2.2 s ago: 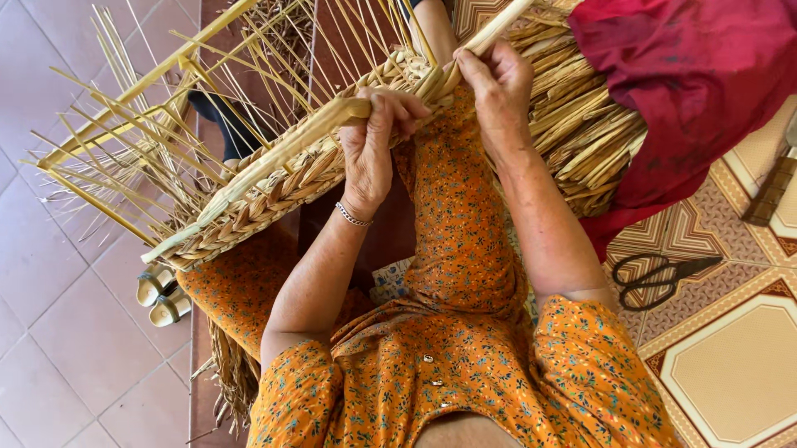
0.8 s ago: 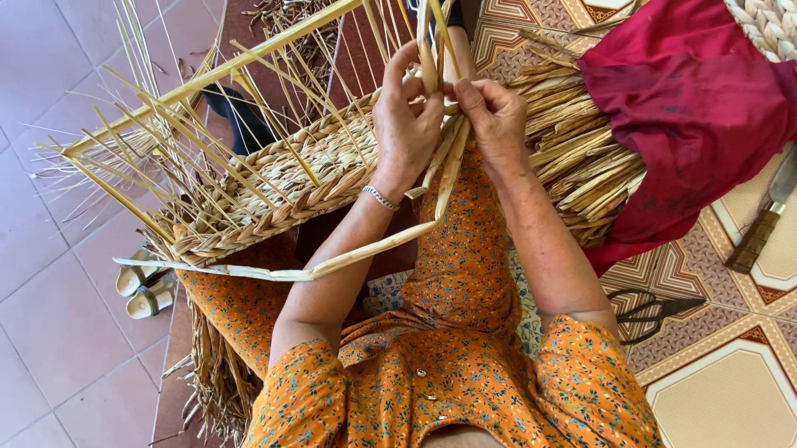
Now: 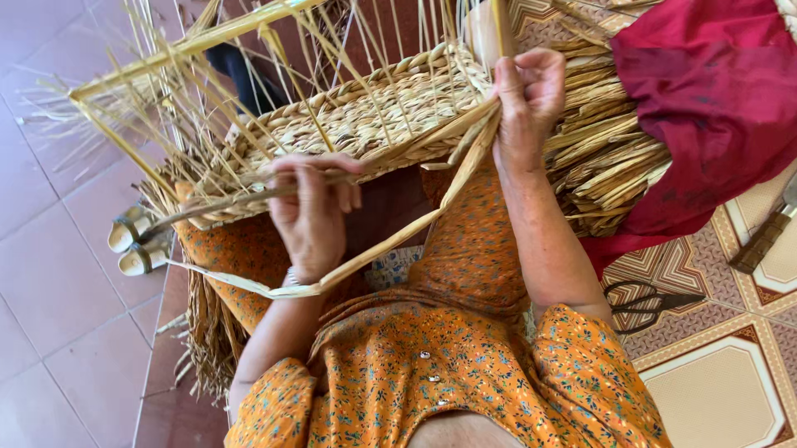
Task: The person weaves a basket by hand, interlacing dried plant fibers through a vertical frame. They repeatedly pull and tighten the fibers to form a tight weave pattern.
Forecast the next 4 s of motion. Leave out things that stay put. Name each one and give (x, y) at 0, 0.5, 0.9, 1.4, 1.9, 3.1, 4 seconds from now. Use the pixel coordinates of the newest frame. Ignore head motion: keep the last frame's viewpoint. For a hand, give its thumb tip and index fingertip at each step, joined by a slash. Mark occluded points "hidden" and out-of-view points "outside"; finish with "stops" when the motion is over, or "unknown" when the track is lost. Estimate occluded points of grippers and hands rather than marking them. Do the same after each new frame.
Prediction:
woven basket with upright stake frame: (324, 118) (330, 132) (323, 136) (313, 138) (311, 141) (317, 144) (328, 138)
long dried fiber weaving strands: (411, 199) (383, 209) (379, 204) (375, 159) (373, 178) (409, 183) (346, 162)
left hand: (311, 164)/(323, 164) (281, 204)/(294, 200) (360, 230)/(363, 233) (456, 84)/(446, 74) (464, 106)/(444, 87) (381, 197)/(385, 173) (401, 213)/(410, 183)
right hand: (503, 59)/(519, 61) (510, 94)/(515, 78) (476, 123)/(469, 109) (478, 106)/(477, 98) (478, 118)/(474, 108) (466, 102)/(475, 90) (458, 130)/(466, 124)

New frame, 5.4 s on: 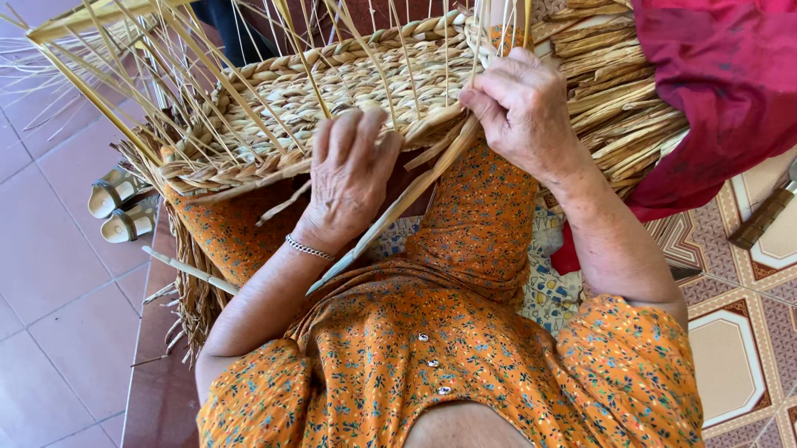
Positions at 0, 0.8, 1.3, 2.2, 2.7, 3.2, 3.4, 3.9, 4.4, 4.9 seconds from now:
woven basket with upright stake frame: (336, 93) (333, 90) (324, 101) (335, 90) (326, 90) (327, 96) (317, 101) stops
long dried fiber weaving strands: (411, 156) (309, 144) (340, 63) (393, 135) (338, 154) (384, 110) (382, 160) (398, 180) (392, 171) (317, 183)
left hand: (390, 150)/(397, 129) (400, 133)/(407, 104) (437, 80)/(435, 43) (377, 156)/(379, 123) (390, 161)/(402, 111) (417, 128)/(414, 82) (429, 80)/(416, 58) (401, 174)/(386, 126) (386, 195)/(376, 162) (372, 176)/(383, 152)
right hand: (454, 91)/(470, 90) (455, 126)/(456, 101) (463, 105)/(462, 93) (439, 84)/(451, 81) (439, 115)/(431, 92) (444, 104)/(446, 93) (447, 99)/(444, 91) (428, 114)/(425, 112) (406, 92)/(402, 79) (406, 112)/(412, 102)

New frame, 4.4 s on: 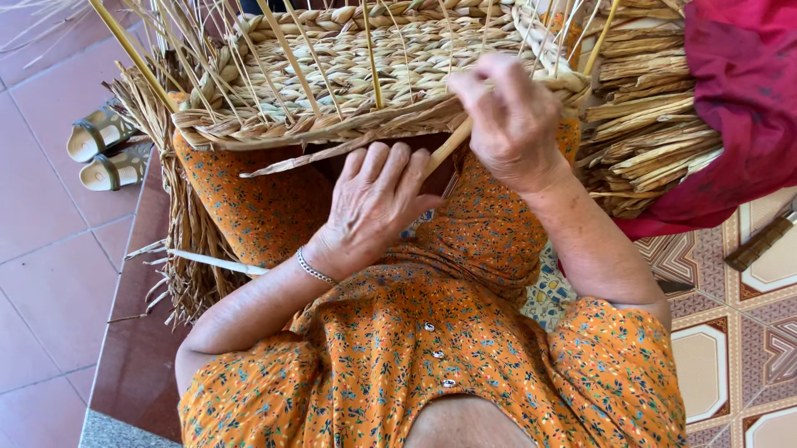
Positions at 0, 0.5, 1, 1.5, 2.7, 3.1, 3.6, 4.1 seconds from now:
woven basket with upright stake frame: (367, 68) (365, 70) (362, 71) (363, 69) (367, 70) (369, 69) (378, 71) (419, 63)
long dried fiber weaving strands: (430, 162) (347, 163) (387, 78) (344, 70) (368, 82) (364, 73) (390, 156) (392, 151)
left hand: (417, 187)/(414, 150) (414, 165)/(435, 142) (462, 69)/(440, 32) (424, 173)/(436, 135) (369, 159)/(379, 137) (421, 93)/(420, 85) (366, 136)/(366, 107) (372, 108)/(370, 99)
right hand: (459, 81)/(461, 67) (453, 103)/(464, 93) (466, 108)/(472, 92) (444, 100)/(445, 93) (436, 98)/(448, 89) (448, 89)/(449, 80) (455, 113)/(446, 102) (603, 90)/(621, 56)

